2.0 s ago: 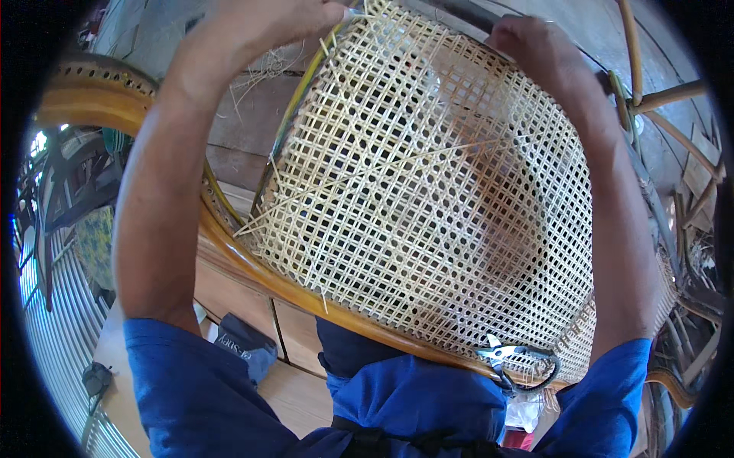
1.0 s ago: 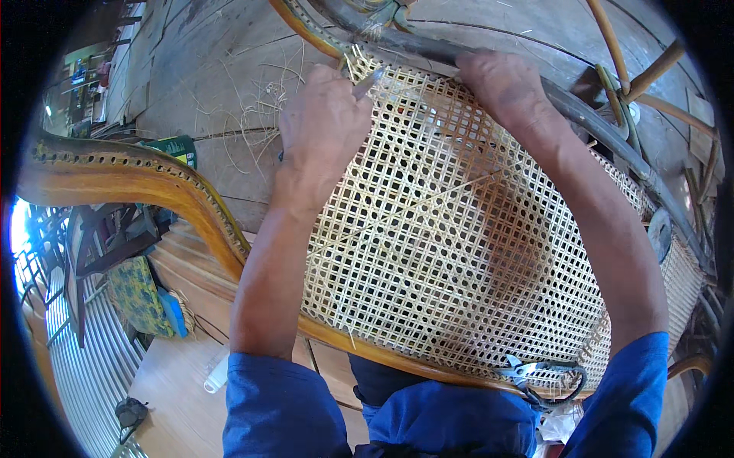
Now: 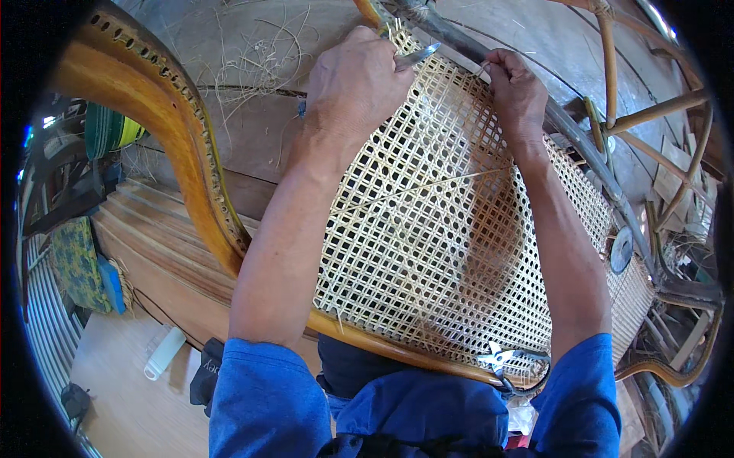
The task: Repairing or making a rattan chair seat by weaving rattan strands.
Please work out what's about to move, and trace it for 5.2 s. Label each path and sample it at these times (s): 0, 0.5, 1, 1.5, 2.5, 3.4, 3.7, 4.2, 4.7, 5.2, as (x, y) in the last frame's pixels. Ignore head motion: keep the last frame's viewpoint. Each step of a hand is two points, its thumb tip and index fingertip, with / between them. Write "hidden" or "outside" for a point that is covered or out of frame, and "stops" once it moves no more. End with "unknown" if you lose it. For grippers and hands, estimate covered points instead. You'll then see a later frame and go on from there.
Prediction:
knife with dark wrapped handle: (408, 60) (394, 64) (382, 69) (383, 71) (390, 72) (396, 72) (398, 71) (398, 72) (400, 72) (361, 55)
left hand: (402, 66)/(384, 60) (393, 65)/(377, 62) (379, 69)/(364, 70) (385, 76)/(367, 73) (391, 77)/(371, 72) (389, 73)/(372, 70) (393, 73)/(376, 70) (391, 75)/(374, 68) (393, 75)/(376, 67) (359, 60)/(343, 67)

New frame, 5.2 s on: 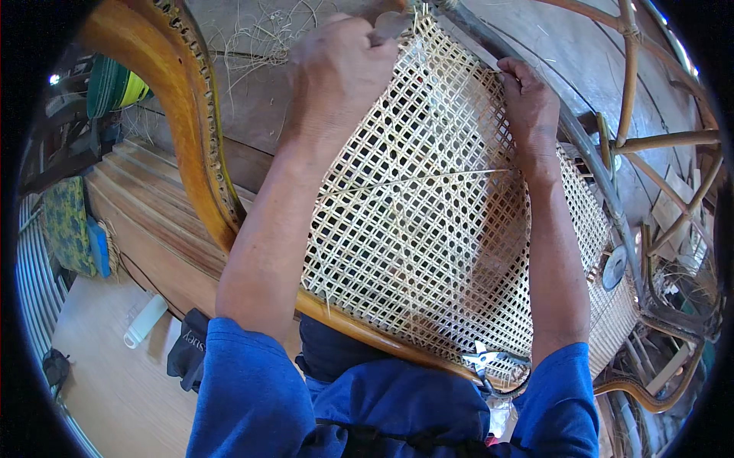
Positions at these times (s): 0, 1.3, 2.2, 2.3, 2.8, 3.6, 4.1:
knife with dark wrapped handle: (388, 32) (557, 71) (373, 120) (339, 108) (392, 72) outside outside
thin rattan strand: (493, 73) outside outside outside outside (500, 62) (502, 73)
left hand: (384, 36)/(366, 42) (445, 102)/(430, 91) (370, 71)/(384, 65) (340, 43)/(369, 56) (379, 76)/(348, 85) (449, 34)/(444, 29) (461, 44)/(454, 36)
right hand: (509, 71)/(503, 61) (548, 73)/(554, 64) (427, 110)/(414, 81) (470, 35)/(464, 25) (441, 36)/(443, 36) (480, 72)/(480, 75) (484, 77)/(488, 77)

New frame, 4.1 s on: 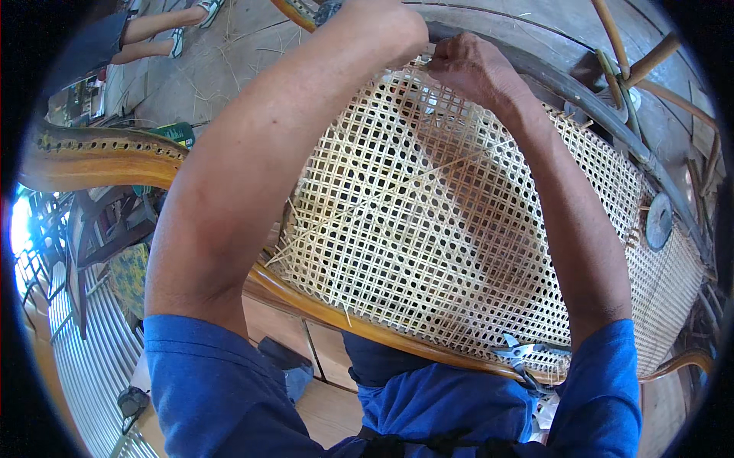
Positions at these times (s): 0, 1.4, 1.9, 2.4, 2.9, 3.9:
knife with dark wrapped handle: (328, 13) (380, 42) (314, 51) (328, 89) (370, 51) (280, 41)
thin rattan strand: (422, 62) (394, 62) (349, 70) (364, 78) (388, 65) (391, 64)
left hand: (387, 51)/(385, 45) (362, 52)/(345, 50) (320, 61)/(304, 68) (326, 101)/(304, 105) (353, 52)/(337, 50) (368, 54)/(356, 52)
right hand: (429, 69)/(439, 65) (424, 66)/(414, 57) (426, 60)/(427, 58) (411, 45)/(414, 38) (425, 62)/(427, 61) (405, 58)/(407, 55)

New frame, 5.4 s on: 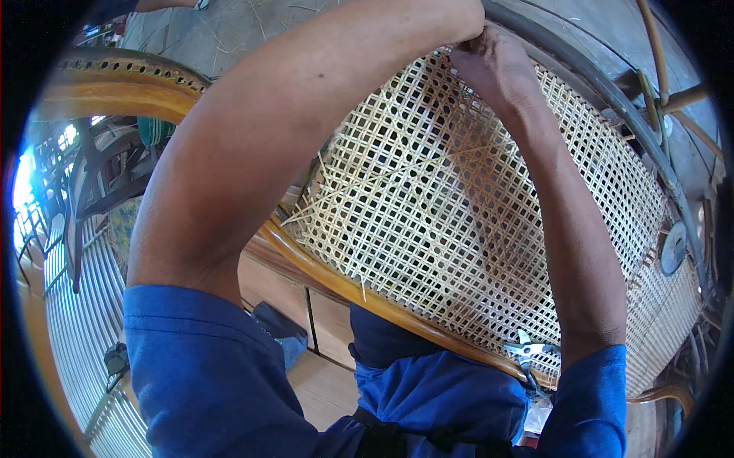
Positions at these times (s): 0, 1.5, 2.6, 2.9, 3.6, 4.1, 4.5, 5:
knife with dark wrapped handle: hidden (406, 13) (353, 32) (354, 39) (348, 59) (417, 16) hidden hidden
thin rattan strand: hidden (442, 36) (396, 42) (399, 45) (414, 46) (430, 42) (442, 48) (440, 48)
left hand: (438, 22)/(428, 16) (418, 18)/(412, 10) (346, 50)/(326, 51) (337, 53)/(317, 51) (319, 61)/(310, 53) (395, 20)/(375, 18) (407, 33)/(400, 29) (426, 31)/(424, 20)
right hand: (450, 54)/(454, 49) (469, 44)/(471, 36) (464, 39)/(468, 33) (464, 40)/(468, 32) (470, 14)/(468, 20) (437, 44)/(449, 51) (442, 54)/(456, 54) (450, 48)/(459, 46)

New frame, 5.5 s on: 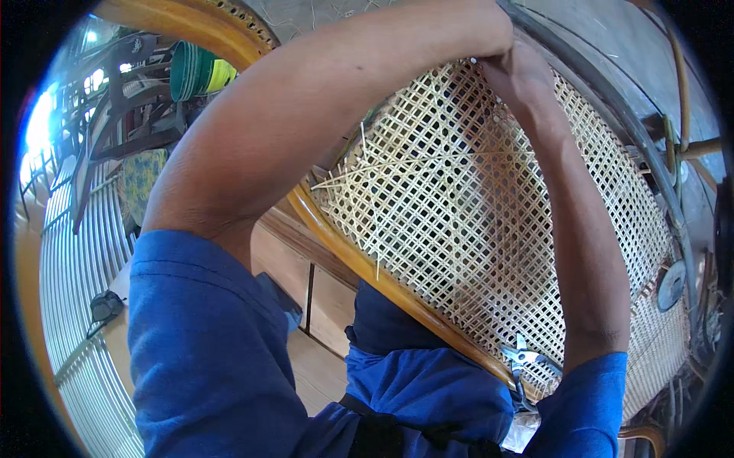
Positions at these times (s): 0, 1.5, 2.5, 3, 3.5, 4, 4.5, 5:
knife with dark wrapped handle: hidden hidden hidden hidden hidden (453, 25) (428, 33) hidden
thin rattan strand: hidden (456, 45) (474, 55) (426, 29) (463, 41) (457, 35) (448, 46) (448, 48)
left hand: (483, 42)/(479, 41) (445, 16)/(435, 11) (460, 28)/(459, 22) (398, 2)/outside outside (426, 1)/outside (415, 24)/(394, 16) (443, 23)/(427, 13)
right hand: (481, 63)/(485, 46) (467, 52)/(473, 54) (472, 49)/(478, 34) (465, 52)/(459, 46) (488, 52)/(483, 45) (469, 29)/(456, 34) (462, 53)/(474, 58) (463, 58)/(473, 61)

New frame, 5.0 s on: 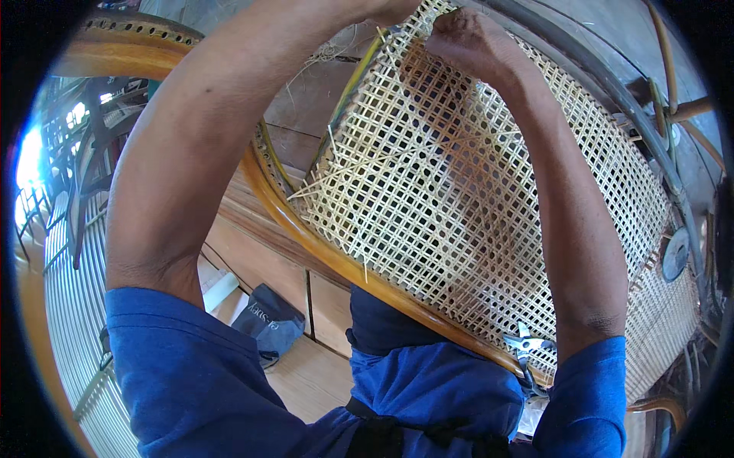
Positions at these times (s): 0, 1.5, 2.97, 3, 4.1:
knife with dark wrapped handle: hidden hidden (394, 8) (393, 11) (326, 59)
thin rattan strand: (413, 34) (413, 31) (405, 34) (406, 35) (382, 35)
left hand: (401, 9)/(385, 1) (389, 28)/(371, 21) (396, 27)/(374, 31) (393, 28)/(372, 34) (364, 23)/(372, 34)
right hand: (431, 43)/(443, 45) (425, 39)/(434, 38) (427, 52)/(421, 37) (430, 53)/(423, 36) (421, 36)/(415, 26)

